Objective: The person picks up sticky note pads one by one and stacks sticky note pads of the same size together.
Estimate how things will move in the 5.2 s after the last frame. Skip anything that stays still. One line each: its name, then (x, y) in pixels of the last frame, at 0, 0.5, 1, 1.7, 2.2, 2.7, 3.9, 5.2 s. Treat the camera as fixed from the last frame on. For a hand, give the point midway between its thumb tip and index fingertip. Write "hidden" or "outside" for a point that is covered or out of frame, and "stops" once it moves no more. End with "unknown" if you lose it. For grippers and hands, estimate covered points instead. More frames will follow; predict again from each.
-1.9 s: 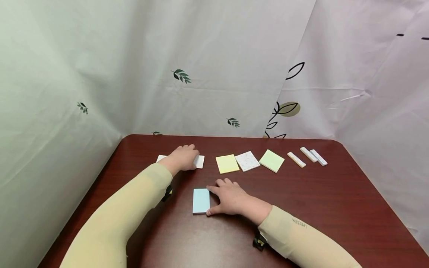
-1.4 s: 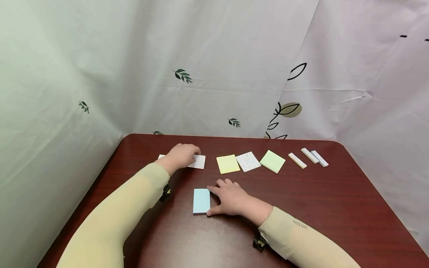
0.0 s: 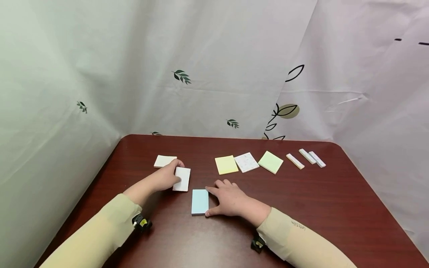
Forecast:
pink rectangular sticky note pad with white back: (182, 179) (179, 195) (178, 201) (178, 202) (179, 202) (181, 202) hidden hidden
left hand: (176, 175) (173, 192) (173, 199) (176, 195) (179, 198) (179, 198) (174, 195) (163, 190)

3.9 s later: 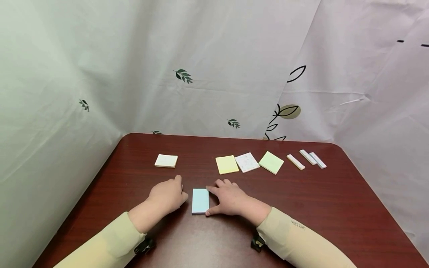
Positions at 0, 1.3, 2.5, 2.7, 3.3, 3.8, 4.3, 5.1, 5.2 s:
left hand: (174, 194) (164, 189) (172, 195) (173, 195) (172, 195) (170, 196) (171, 198) (169, 195) (169, 195)

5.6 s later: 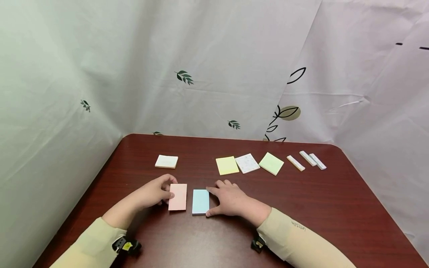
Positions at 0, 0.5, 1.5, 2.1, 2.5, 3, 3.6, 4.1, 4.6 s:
pink rectangular sticky note pad with white back: (178, 197) (191, 200) (196, 201) (200, 201) stops
left hand: (172, 193) (185, 195) (189, 197) (193, 197) (194, 197) (194, 197) (194, 197) (193, 196) (187, 191)

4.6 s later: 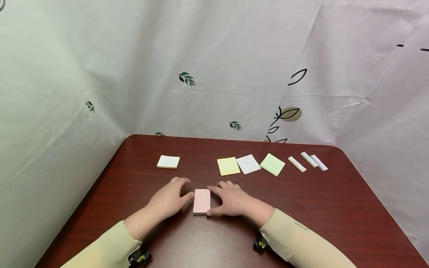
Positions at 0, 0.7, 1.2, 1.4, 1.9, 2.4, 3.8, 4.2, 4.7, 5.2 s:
yellow rectangular sticky note pad with white back: (168, 162) (168, 162) (168, 162) (168, 162) (169, 162) (170, 162) (168, 165) (165, 167) (166, 172) (170, 184)
left hand: (188, 191) (180, 188) (176, 181) (174, 176) (169, 161) (170, 160) (165, 161) (158, 159) (159, 166) (163, 179)

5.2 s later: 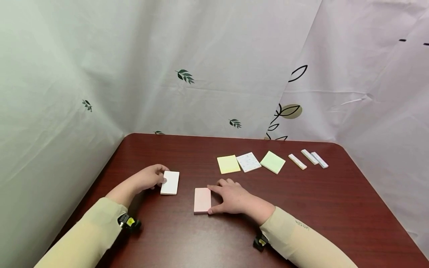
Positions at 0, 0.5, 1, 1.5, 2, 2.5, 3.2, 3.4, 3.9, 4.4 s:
yellow rectangular sticky note pad with white back: (170, 183) (174, 193) (175, 199) (176, 199) (176, 199) stops
left hand: (163, 178) (166, 189) (166, 196) (167, 196) (167, 194) (166, 188) (175, 195) stops

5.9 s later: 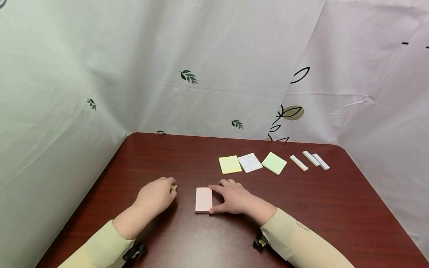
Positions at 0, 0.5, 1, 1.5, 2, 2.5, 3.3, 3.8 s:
yellow rectangular sticky note pad with white back: (173, 189) (174, 192) (181, 195) (181, 198) (181, 199) (181, 199) (184, 194) (184, 195)
left hand: (169, 190) (166, 184) (173, 192) (175, 196) (175, 193) (173, 202) (177, 198) (177, 194)

